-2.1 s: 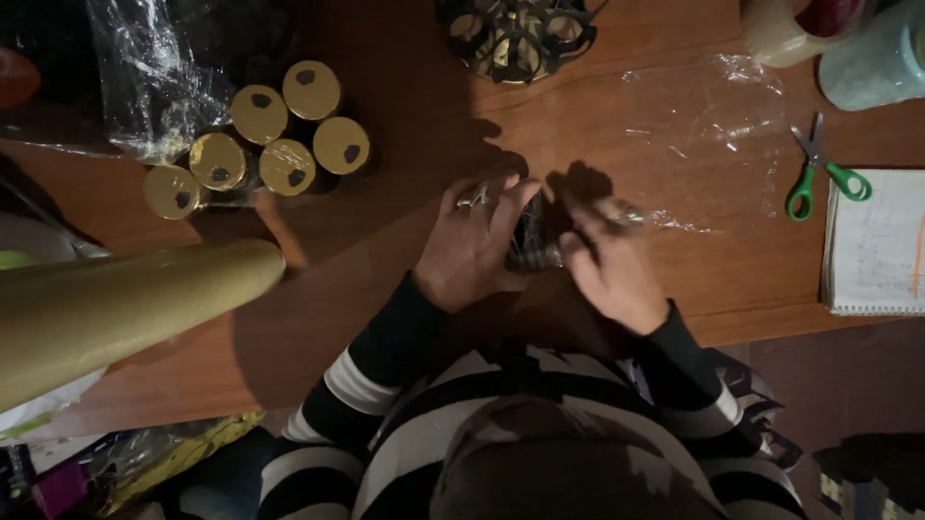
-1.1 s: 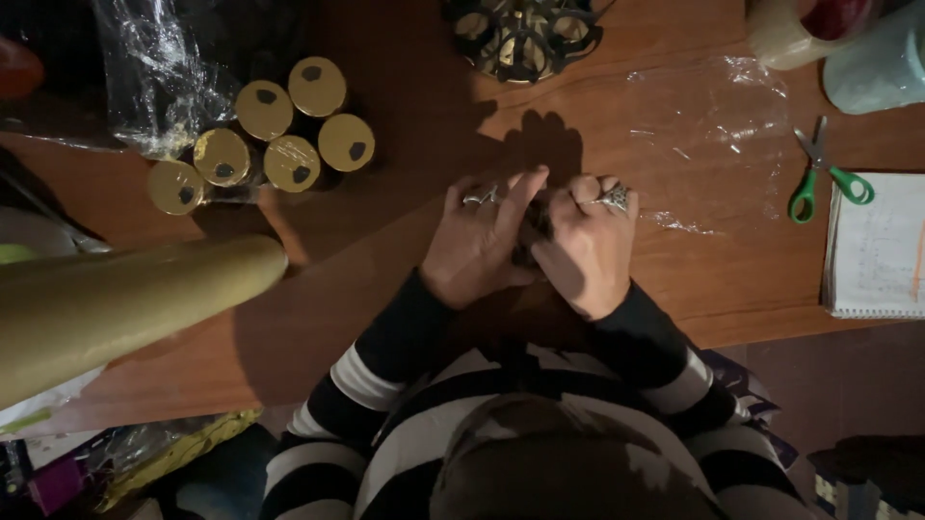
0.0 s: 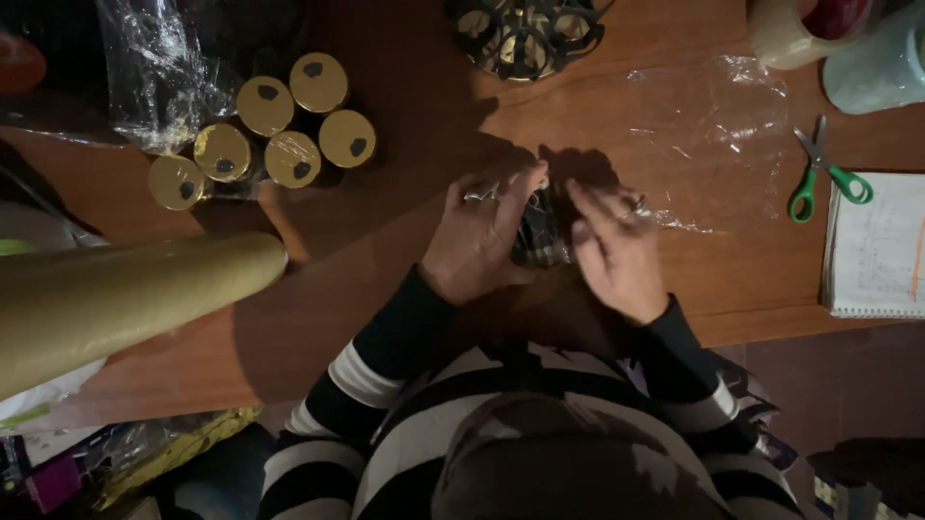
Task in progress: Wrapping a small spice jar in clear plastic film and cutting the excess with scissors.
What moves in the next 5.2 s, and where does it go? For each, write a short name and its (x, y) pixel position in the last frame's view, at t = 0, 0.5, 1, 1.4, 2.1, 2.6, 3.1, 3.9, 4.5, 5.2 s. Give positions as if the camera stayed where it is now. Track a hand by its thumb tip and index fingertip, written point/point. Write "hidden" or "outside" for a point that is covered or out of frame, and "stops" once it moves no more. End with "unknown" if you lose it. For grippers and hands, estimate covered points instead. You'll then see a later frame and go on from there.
black and gold spice jar: (536, 227) (532, 228) (534, 225) (530, 225) (534, 214) (531, 212) (531, 212) (532, 206) stops
left hand: (550, 280)/(539, 156) (535, 279)/(537, 159) (529, 285)/(543, 157) (530, 274)/(525, 148) (539, 271)/(531, 147) (530, 261)/(532, 152) (533, 258)/(564, 175) (530, 258)/(523, 201) stops
right hand: (579, 225)/(568, 189) (530, 283)/(536, 221) (536, 237)/(535, 165) (532, 252)/(525, 191) (575, 268)/(589, 205) (571, 246)/(565, 228) (566, 255)/(565, 246) (586, 240)/(575, 194) (532, 318)/(517, 251) (540, 291)/(534, 232)

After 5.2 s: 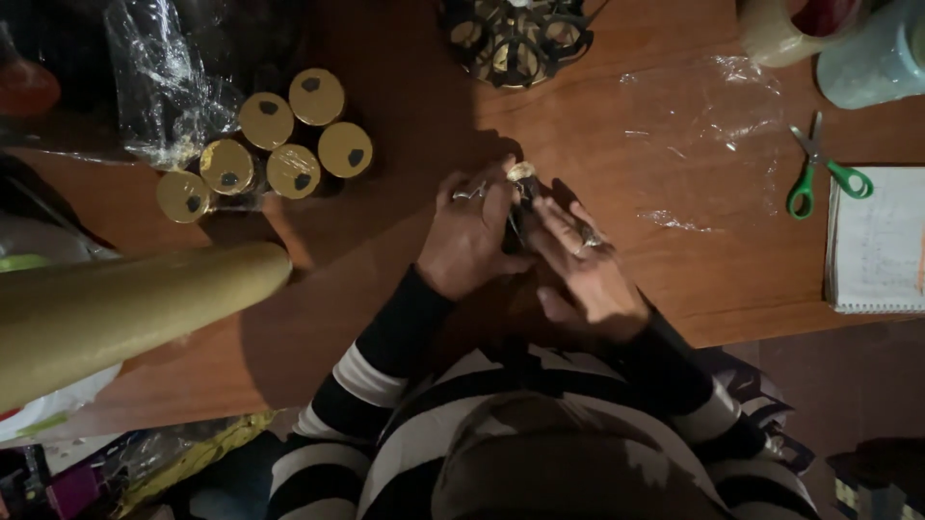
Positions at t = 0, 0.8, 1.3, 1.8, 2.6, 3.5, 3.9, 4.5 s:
black and gold spice jar: (523, 205) (544, 213) (562, 186) (523, 203) (527, 209) (532, 212) (530, 214) (542, 222)
piece of clear plastic film: hidden (547, 270) (553, 206) (561, 190) (565, 197) (566, 197) (560, 206) (564, 210)
left hand: (526, 267)/(514, 199) (548, 286)/(512, 239) (521, 211)/(523, 177) (492, 180)/(517, 178) (516, 187)/(529, 163) (523, 192)/(540, 180) (499, 192)/(526, 185) (516, 203)/(545, 185)
right hand: (535, 293)/(528, 236) (555, 259)/(559, 218) (554, 219)/(591, 182) (563, 232)/(596, 201) (587, 196)/(586, 192) (594, 176)/(591, 196) (586, 174)/(584, 194) (597, 170)/(595, 191)

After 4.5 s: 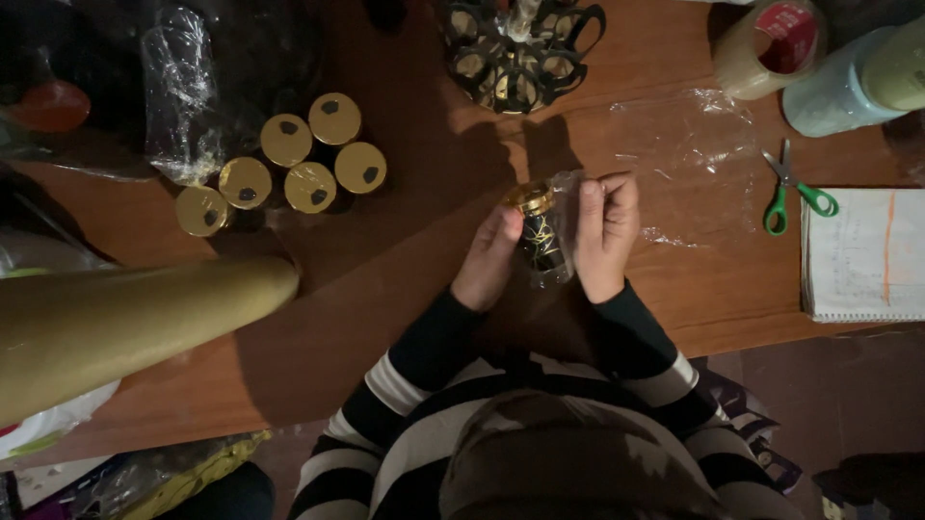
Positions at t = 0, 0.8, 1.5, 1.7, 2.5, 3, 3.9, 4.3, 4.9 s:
piece of clear plastic film: (561, 220) (561, 223) (562, 212) (569, 208) (569, 220) (568, 233) (564, 232) (561, 234) (547, 252)
left hand: (515, 213)/(541, 197) (566, 241)/(543, 198) (541, 225)/(526, 203) (542, 227)/(527, 201) (556, 242)/(531, 200) (557, 252)/(542, 217) (556, 246)/(558, 207) (580, 268)/(558, 194) (561, 262)/(538, 186)
right hand: (591, 181)/(590, 201) (582, 186)/(579, 203) (591, 188)/(587, 205) (598, 191)/(600, 207) (604, 175)/(604, 196) (576, 180)/(581, 202) (561, 227)/(583, 170) (573, 270)/(579, 173) (553, 245)/(588, 143)

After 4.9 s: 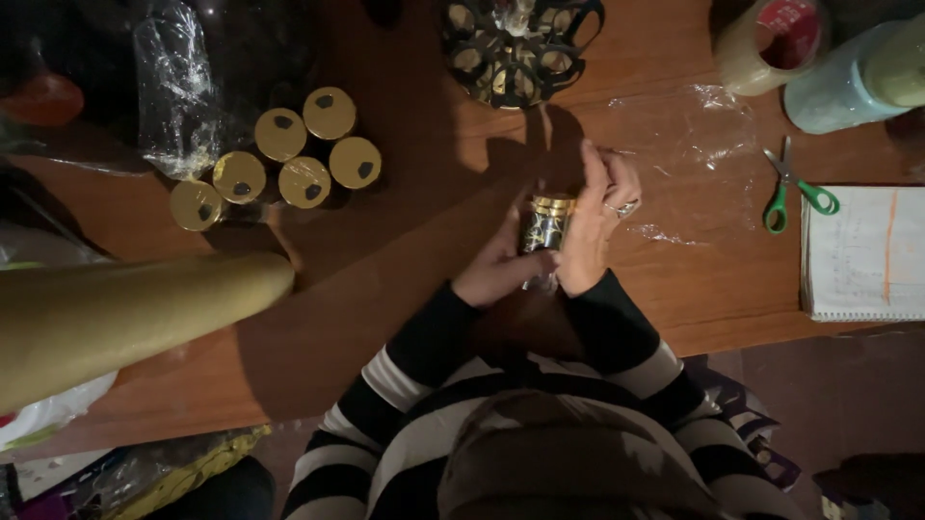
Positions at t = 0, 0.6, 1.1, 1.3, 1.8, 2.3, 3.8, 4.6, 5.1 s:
black and gold spice jar: (545, 235) (519, 213) (592, 185) (608, 182) (598, 186) (606, 192) (603, 206) (610, 206) (605, 184)
piece of clear plastic film: (546, 250) (522, 226) (578, 205) (591, 206) (580, 215) (586, 224) (578, 236) (581, 233) (588, 208)
left hand: (560, 260)/(537, 183) (543, 241)/(505, 153) (534, 221)/(523, 185) (559, 255)/(542, 210) (554, 242)/(547, 228) (560, 255)/(551, 254) (566, 253)/(561, 262) (546, 229)/(548, 243) (552, 236)/(539, 209)
right hand: (552, 242)/(588, 140) (541, 217)/(552, 163) (639, 169)/(598, 152) (657, 165)/(608, 149) (644, 167)/(596, 158) (655, 172)/(594, 140) (656, 184)/(592, 154) (669, 185)/(599, 163) (653, 165)/(605, 154)

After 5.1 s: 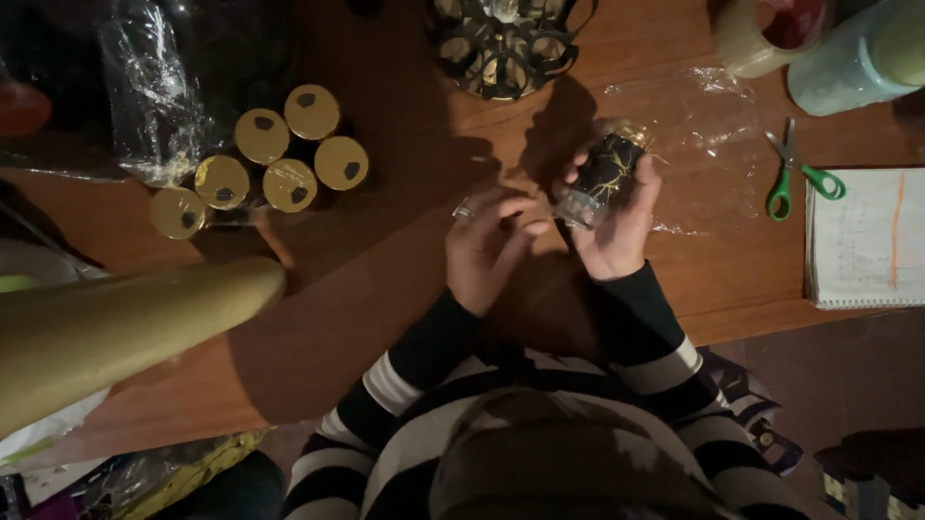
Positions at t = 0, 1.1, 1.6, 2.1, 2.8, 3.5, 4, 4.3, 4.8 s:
black and gold spice jar: (603, 176) (596, 183) (578, 189) (570, 198) (568, 209) (568, 201) (543, 231) (547, 242) (532, 222)
piece of clear plastic film: (585, 202) (583, 215) (570, 218) (564, 224) (564, 228) (563, 220) (548, 250) (553, 262) (538, 229)
left hand: (548, 232)/(535, 204) (556, 248)/(549, 240) (558, 244)/(542, 217) (558, 258)/(532, 203) (547, 227)/(535, 184) (564, 256)/(550, 191) (512, 217)/(520, 167) (536, 230)/(542, 192) (529, 257)/(519, 167)
right hand: (651, 156)/(602, 145) (640, 164)/(572, 174) (618, 159)/(560, 168) (613, 164)/(553, 166) (607, 173)/(541, 168) (603, 169)/(555, 161) (576, 204)/(535, 198) (577, 205)/(528, 216) (542, 236)/(530, 177)

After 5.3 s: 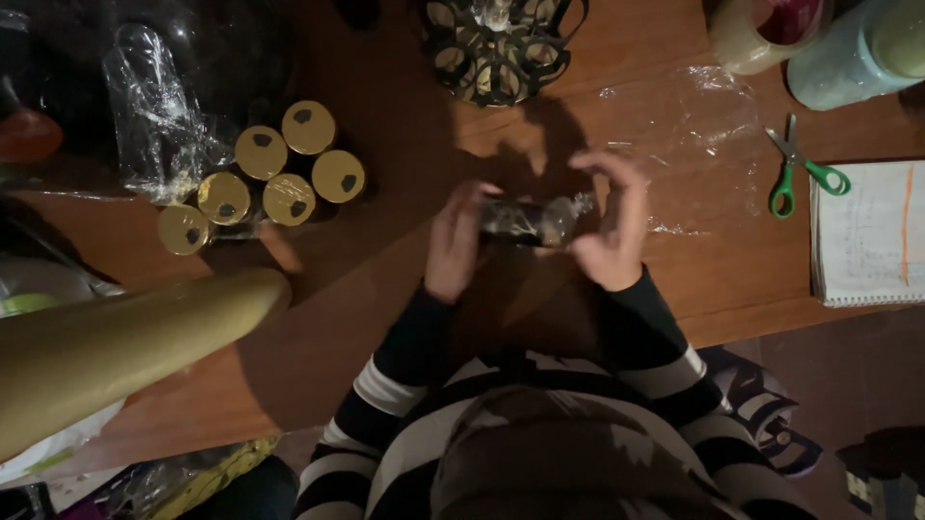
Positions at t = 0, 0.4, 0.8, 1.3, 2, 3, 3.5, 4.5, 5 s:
black and gold spice jar: (520, 221) (519, 228) (510, 227) (504, 228) (489, 196) (506, 196) (512, 200) (515, 212) (539, 243)
piece of clear plastic film: (556, 218) (548, 231) (535, 233) (530, 235) (519, 180) (522, 177) (524, 186) (537, 208) (557, 246)
left hand: (486, 215)/(497, 193) (479, 199)/(502, 196) (484, 205)/(491, 195) (485, 206)/(488, 196) (490, 209)/(455, 189) (523, 233)/(485, 222) (526, 229)/(500, 225) (510, 221)/(484, 200) (546, 272)/(537, 243)
right hand: (562, 250)/(582, 152) (544, 237)/(538, 184) (541, 234)/(508, 192) (542, 241)/(526, 211) (556, 219)/(593, 160) (530, 216)/(573, 187) (556, 192)/(571, 152) (634, 170)/(602, 134) (576, 169)/(520, 157)

